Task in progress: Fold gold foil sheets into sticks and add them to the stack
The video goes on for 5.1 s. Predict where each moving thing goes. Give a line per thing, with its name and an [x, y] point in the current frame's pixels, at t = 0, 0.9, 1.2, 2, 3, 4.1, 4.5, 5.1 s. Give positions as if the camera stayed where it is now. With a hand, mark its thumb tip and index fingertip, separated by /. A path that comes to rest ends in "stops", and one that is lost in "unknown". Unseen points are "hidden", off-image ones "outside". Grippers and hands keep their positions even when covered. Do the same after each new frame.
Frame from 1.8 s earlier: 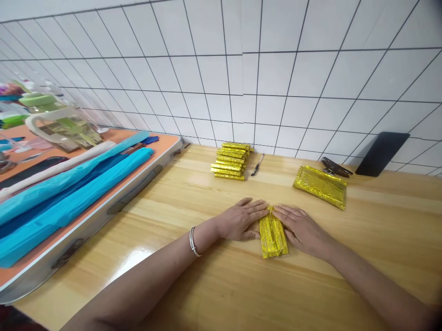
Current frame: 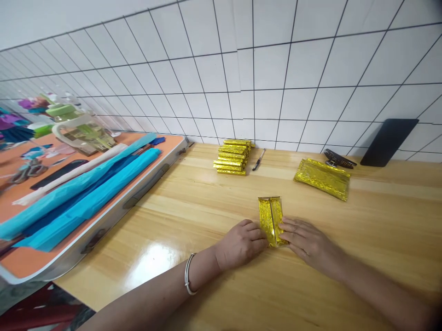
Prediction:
left hand: [266, 249]/[270, 245] [267, 248]/[273, 241] [259, 235]/[268, 225] [269, 223]/[276, 207] [275, 229]/[276, 209] unknown
right hand: [291, 242]/[280, 237] [287, 246]/[281, 239] [287, 245]/[280, 239] [286, 255]/[278, 226] [290, 260]/[278, 234] [292, 247]/[280, 245] [288, 243]/[281, 245] [286, 242]/[282, 243]

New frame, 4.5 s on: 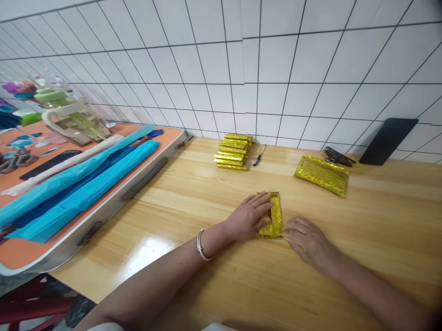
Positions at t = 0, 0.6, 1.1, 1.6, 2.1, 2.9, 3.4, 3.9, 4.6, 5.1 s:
gold foil sheet: [271, 215] [270, 213] [270, 213] [269, 212] [269, 211] [269, 210] [269, 211] [269, 210] [269, 210] [262, 210]
left hand: [272, 222]/[276, 204] [264, 240]/[269, 236] [266, 235]/[267, 232] [264, 229]/[264, 231] [262, 227]/[260, 229] [271, 246]/[273, 242] [270, 252]/[274, 244] [268, 251]/[275, 242] [270, 253]/[277, 241] [264, 265]/[280, 249]
right hand: [289, 237]/[282, 238] [287, 236]/[282, 237] [284, 234]/[279, 234] [283, 229]/[283, 234] [284, 228]/[286, 233] [285, 228]/[286, 233] [285, 228]/[288, 232] [285, 229]/[289, 232] [279, 263]/[276, 234] [287, 248]/[278, 226]

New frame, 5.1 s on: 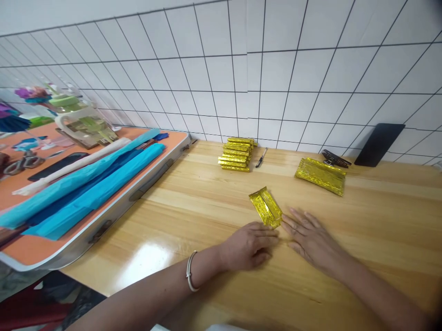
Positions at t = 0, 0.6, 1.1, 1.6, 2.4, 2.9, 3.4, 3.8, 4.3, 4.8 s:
left hand: [270, 257]/[284, 242] [246, 230]/[250, 204] [257, 227]/[263, 203] [251, 215]/[260, 198] [251, 217]/[260, 207] [255, 215]/[264, 202] [255, 218]/[265, 203] [252, 217]/[260, 202] [248, 212]/[257, 210] [248, 212]/[257, 210]
right hand: [290, 243]/[281, 223] [289, 239]/[280, 219] [289, 231]/[278, 214] [289, 229]/[279, 215] [289, 229]/[279, 215] [289, 229]/[279, 216] [289, 229]/[280, 216] [290, 228]/[286, 222] [293, 232]/[286, 223] [294, 227]/[285, 223]

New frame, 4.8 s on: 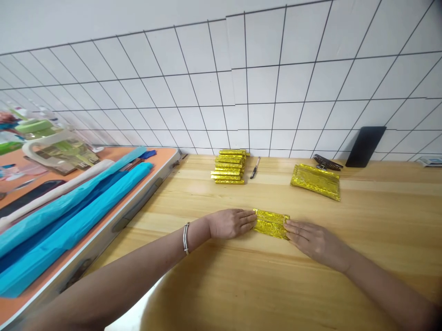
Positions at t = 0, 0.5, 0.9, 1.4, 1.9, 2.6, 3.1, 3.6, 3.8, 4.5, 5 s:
right hand: [297, 241]/[287, 237] [295, 238]/[286, 235] [296, 238]/[287, 235] [294, 237]/[286, 233] [292, 231]/[292, 237] [294, 236]/[290, 236] [292, 232]/[294, 236] stops

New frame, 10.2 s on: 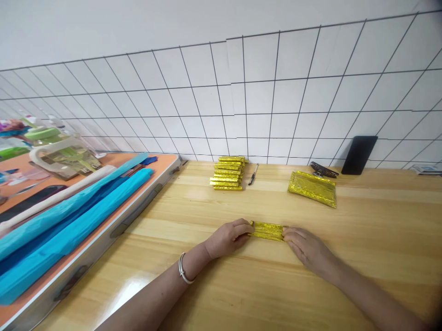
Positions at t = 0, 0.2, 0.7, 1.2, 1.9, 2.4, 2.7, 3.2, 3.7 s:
gold foil sheet: [267, 231] [267, 231] [267, 232] [268, 232] [270, 229] [270, 227] [269, 226] [269, 227] [276, 226]
left hand: [248, 237]/[256, 233] [249, 236]/[254, 235] [249, 238]/[255, 236] [249, 238]/[255, 236] [250, 229]/[252, 228] [251, 221]/[252, 223] [252, 220]/[252, 221] [252, 224]/[251, 224] [253, 227]/[257, 229]
right hand: [293, 242]/[284, 241] [292, 243]/[284, 241] [293, 247]/[284, 242] [293, 245]/[285, 245] [291, 234]/[286, 233] [290, 227]/[287, 228] [289, 224]/[286, 225] [288, 227]/[286, 225] [290, 231]/[288, 220]

